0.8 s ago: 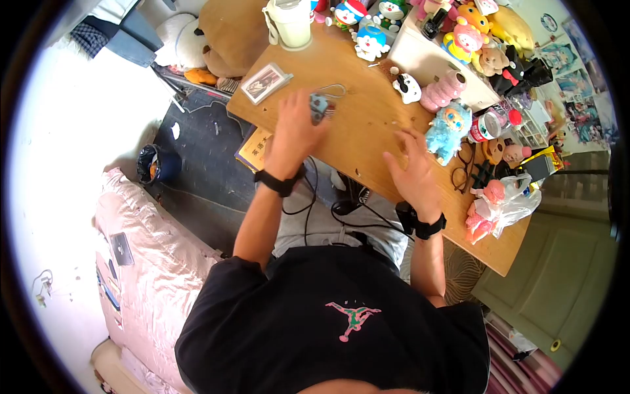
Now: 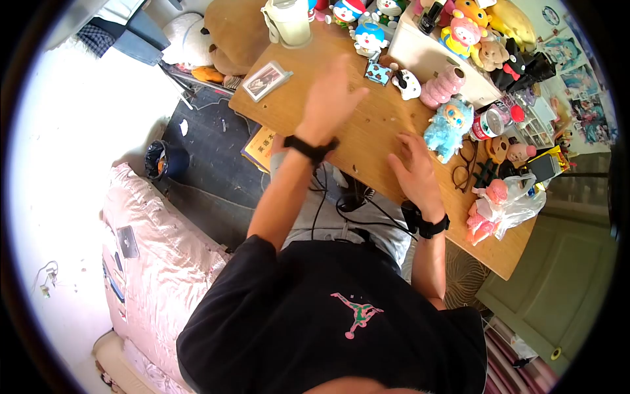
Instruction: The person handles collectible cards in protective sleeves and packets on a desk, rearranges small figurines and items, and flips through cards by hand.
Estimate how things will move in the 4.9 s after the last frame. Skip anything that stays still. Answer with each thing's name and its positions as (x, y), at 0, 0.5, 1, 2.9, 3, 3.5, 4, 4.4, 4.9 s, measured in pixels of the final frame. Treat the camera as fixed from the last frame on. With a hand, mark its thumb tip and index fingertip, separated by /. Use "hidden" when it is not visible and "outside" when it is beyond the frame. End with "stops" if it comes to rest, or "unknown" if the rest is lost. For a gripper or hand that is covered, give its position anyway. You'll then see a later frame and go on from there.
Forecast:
stack of collectible cards in clear sleeves: (266, 81) (269, 77) (270, 79) (369, 124) (369, 126) (374, 130) (378, 125) (375, 129) (377, 124)
left hand: (361, 91)/(341, 60) (272, 91)/(262, 72) (277, 92)/(259, 73) (358, 127)/(360, 118) (356, 126)/(358, 119) (360, 128)/(358, 124) (352, 123)/(350, 115) (358, 130)/(351, 116) (351, 123)/(346, 111)
right hand: (393, 157)/(399, 138) (396, 153)/(402, 138) (396, 155)/(400, 141) (384, 129)/(390, 123) (384, 131)/(390, 124) (383, 135)/(386, 126) (400, 131)/(404, 120) (397, 137)/(400, 121) (413, 134)/(417, 120)

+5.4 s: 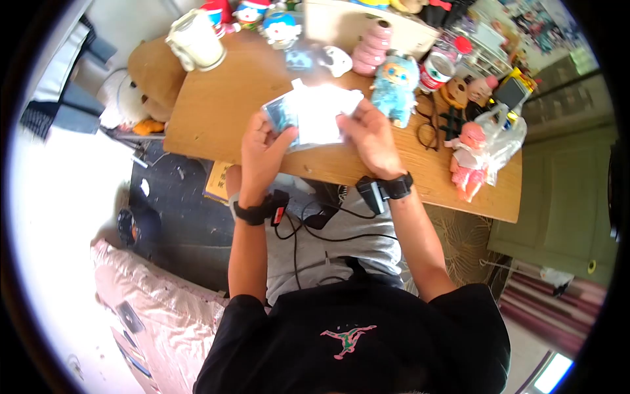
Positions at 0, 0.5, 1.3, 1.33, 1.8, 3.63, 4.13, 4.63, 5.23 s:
stack of collectible cards in clear sleeves: (313, 116) (318, 116) (288, 106) (281, 105) (234, 90) hidden hidden hidden hidden
black folding stool: (318, 214) (318, 214) (318, 214) (318, 214) (318, 214) (318, 214) (318, 214) (301, 218) (303, 235)
left hand: (293, 129)/(285, 112) (300, 125)/(297, 98) (279, 121)/(263, 95) (275, 120)/(260, 94) (228, 97)/(225, 87) unknown
right hand: (338, 120)/(337, 105) (327, 122)/(324, 106) (303, 125)/(316, 100) (304, 129)/(319, 101) (373, 198)/(376, 185) unknown

